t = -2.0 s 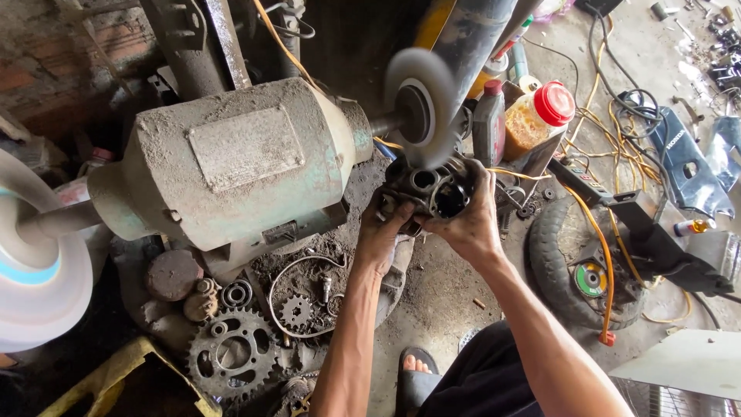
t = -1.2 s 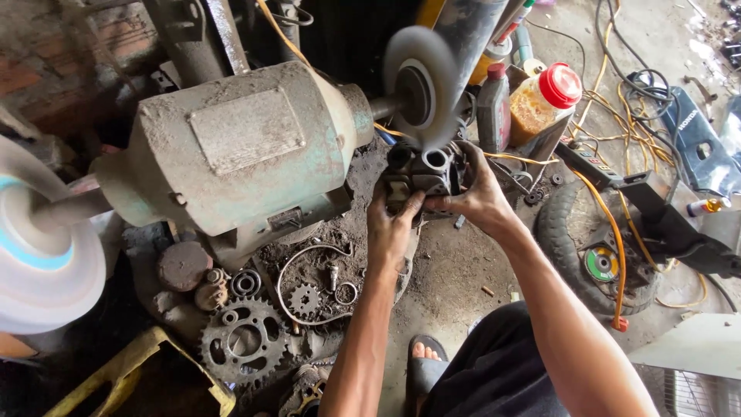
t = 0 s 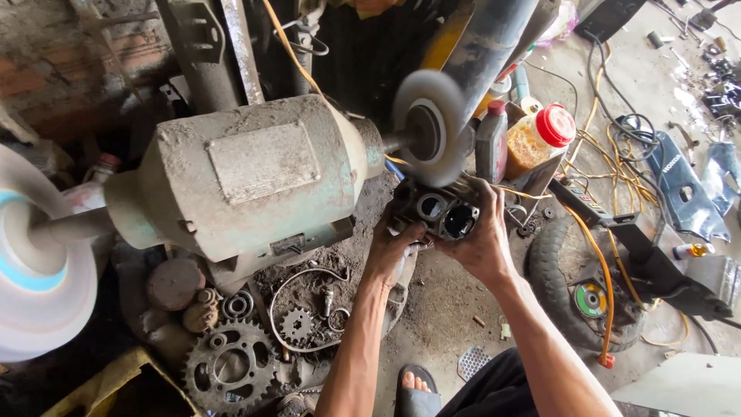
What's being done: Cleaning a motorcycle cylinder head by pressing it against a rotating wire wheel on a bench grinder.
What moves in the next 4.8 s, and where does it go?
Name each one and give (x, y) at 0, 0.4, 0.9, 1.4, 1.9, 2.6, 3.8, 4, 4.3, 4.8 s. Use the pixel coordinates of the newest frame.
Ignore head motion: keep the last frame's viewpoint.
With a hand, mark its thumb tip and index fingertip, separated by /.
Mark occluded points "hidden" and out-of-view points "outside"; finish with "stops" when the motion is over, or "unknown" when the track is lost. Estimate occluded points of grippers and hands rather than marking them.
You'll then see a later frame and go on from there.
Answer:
metal motorcycle cylinder head: (437, 210) (437, 212) (440, 224) (428, 213) (432, 216) (423, 243) (419, 195) (423, 194) (433, 198) (427, 202)
left hand: (421, 224)/(407, 201) (422, 225)/(407, 202) (438, 253)/(421, 208) (419, 227)/(405, 206) (428, 232)/(412, 205) (407, 258)/(396, 223) (435, 215)/(383, 178) (443, 214)/(387, 175) (451, 222)/(396, 179) (439, 211)/(395, 180)
right hand: (427, 241)/(471, 178) (428, 244)/(474, 180) (437, 256)/(481, 200) (423, 244)/(462, 185) (432, 251)/(468, 189) (437, 287)/(439, 245) (460, 167)/(458, 146) (462, 166)/(465, 144) (475, 174)/(477, 151) (467, 168)/(469, 152)

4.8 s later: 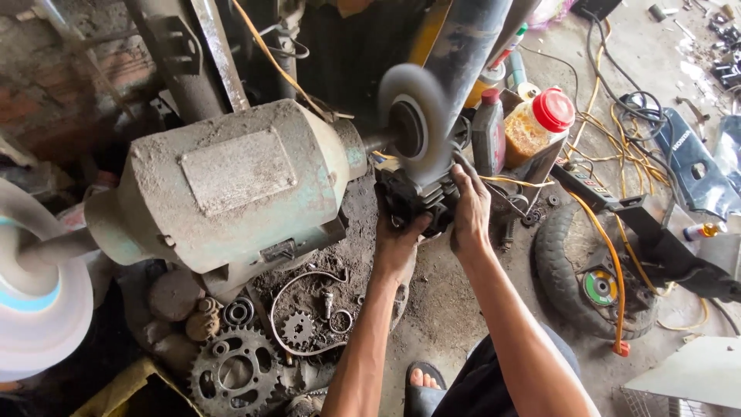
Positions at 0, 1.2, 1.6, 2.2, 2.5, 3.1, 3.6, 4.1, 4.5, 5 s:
metal motorcycle cylinder head: (418, 199) (439, 222) (427, 222) (429, 206) (430, 205) (438, 217) (435, 214) (449, 206) (448, 209) (455, 196)
left hand: (430, 208)/(385, 179) (431, 270)/(405, 196) (408, 257)/(402, 194) (420, 232)/(386, 181) (415, 222)/(386, 179) (431, 254)/(413, 184) (441, 239)/(429, 209) (448, 235)/(436, 198) (449, 244)/(437, 202) (452, 210)/(443, 203)
right hand: (455, 162)/(457, 145) (483, 201)/(486, 184) (455, 200)/(442, 192) (459, 178)/(435, 182) (458, 177)/(439, 182) (468, 199)/(452, 190) (450, 219)/(482, 186) (463, 209)/(498, 178) (460, 221)/(496, 184) (476, 185)/(502, 170)

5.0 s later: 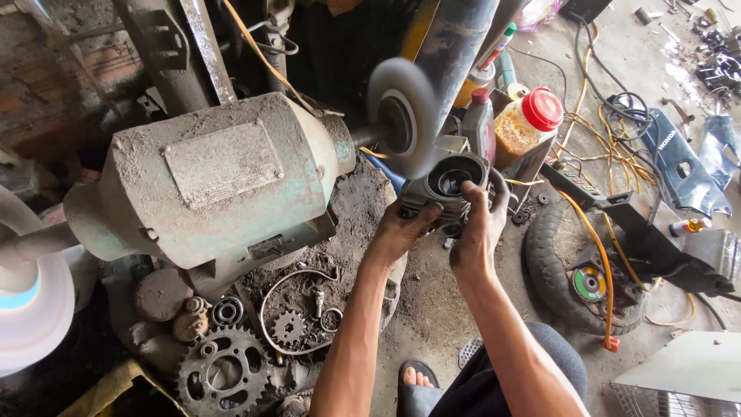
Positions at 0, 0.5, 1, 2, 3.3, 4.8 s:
metal motorcycle cylinder head: (446, 191) (430, 200) (425, 210) (438, 225) (434, 217) (426, 203)
left hand: (443, 205)/(434, 198) (435, 222)/(420, 214) (407, 226)/(400, 229) (421, 236)/(414, 231) (417, 218)/(410, 200) (423, 216)/(415, 209)
right hand: (467, 179)/(492, 166) (444, 207)/(480, 176) (418, 226)/(470, 188) (431, 247)/(486, 205) (439, 225)/(491, 184) (419, 211)/(477, 182)

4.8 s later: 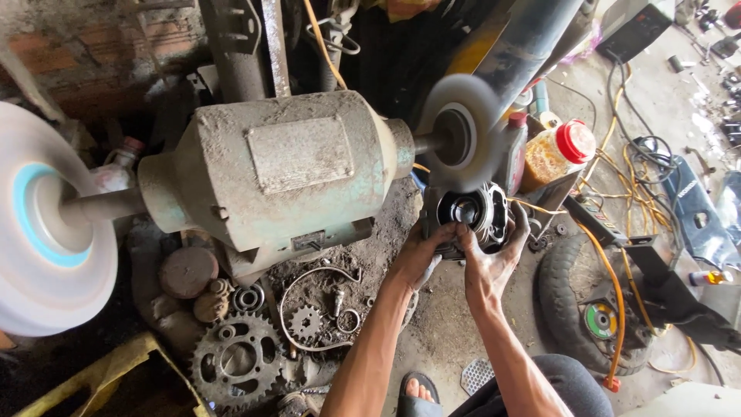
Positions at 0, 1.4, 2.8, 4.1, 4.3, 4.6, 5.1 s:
metal motorcycle cylinder head: (465, 215) (446, 222) (457, 219) (450, 214) (452, 216) (457, 221) (438, 222)
left hand: (461, 228)/(450, 220) (435, 234)/(425, 220) (459, 227)/(437, 223) (445, 227)/(408, 195) (449, 240)/(416, 205) (454, 246)/(429, 212) (437, 250)/(413, 221)
right hand: (461, 222)/(520, 202) (437, 252)/(500, 198) (469, 237)/(523, 200) (457, 227)/(461, 198) (464, 236)/(484, 188) (466, 243)/(502, 212) (445, 235)/(480, 214)

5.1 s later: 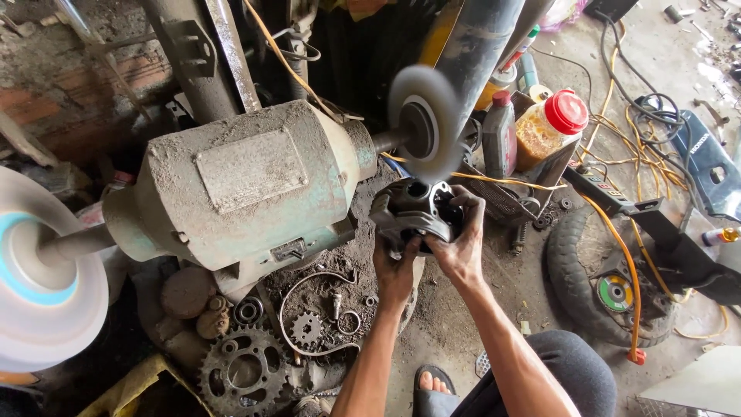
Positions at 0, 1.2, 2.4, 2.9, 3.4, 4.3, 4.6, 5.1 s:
metal motorcycle cylinder head: (417, 214) (430, 223) (427, 208) (427, 208) (432, 209) (443, 216) (435, 221) (411, 221)
left hand: (421, 242)/(395, 217) (427, 245)/(417, 223) (416, 222)/(405, 195) (415, 223)/(404, 197) (430, 216)/(410, 189) (437, 233)/(424, 205) (428, 238)/(418, 205) (395, 236)/(383, 213)
right hand: (422, 227)/(455, 202) (423, 255)/(489, 202) (417, 235)/(467, 188) (417, 234)/(469, 189) (426, 235)/(477, 199) (431, 243)/(486, 205) (423, 251)/(480, 207) (423, 264)/(438, 191)

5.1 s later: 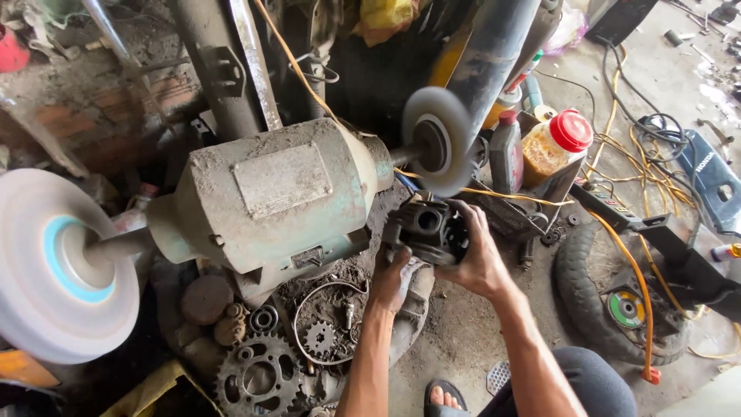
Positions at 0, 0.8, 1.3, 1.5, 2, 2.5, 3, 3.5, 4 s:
metal motorcycle cylinder head: (426, 232) (434, 205) (442, 212) (446, 221) (453, 221) (452, 219) (466, 238) (446, 239) (430, 221)
left hand: (411, 245)/(399, 224) (442, 216)/(406, 191) (446, 231)/(416, 191) (444, 242)/(431, 200) (434, 233)/(428, 217) (429, 223)/(425, 210) (452, 252)/(448, 210) (437, 241)/(429, 210) (406, 205)/(401, 198)
right hand: (438, 273)/(452, 202) (450, 210)/(462, 182) (453, 226)/(483, 190) (447, 236)/(502, 200) (458, 228)/(499, 193) (458, 223)/(497, 197) (509, 224)/(509, 221) (485, 217)/(476, 209) (464, 197)/(464, 191)

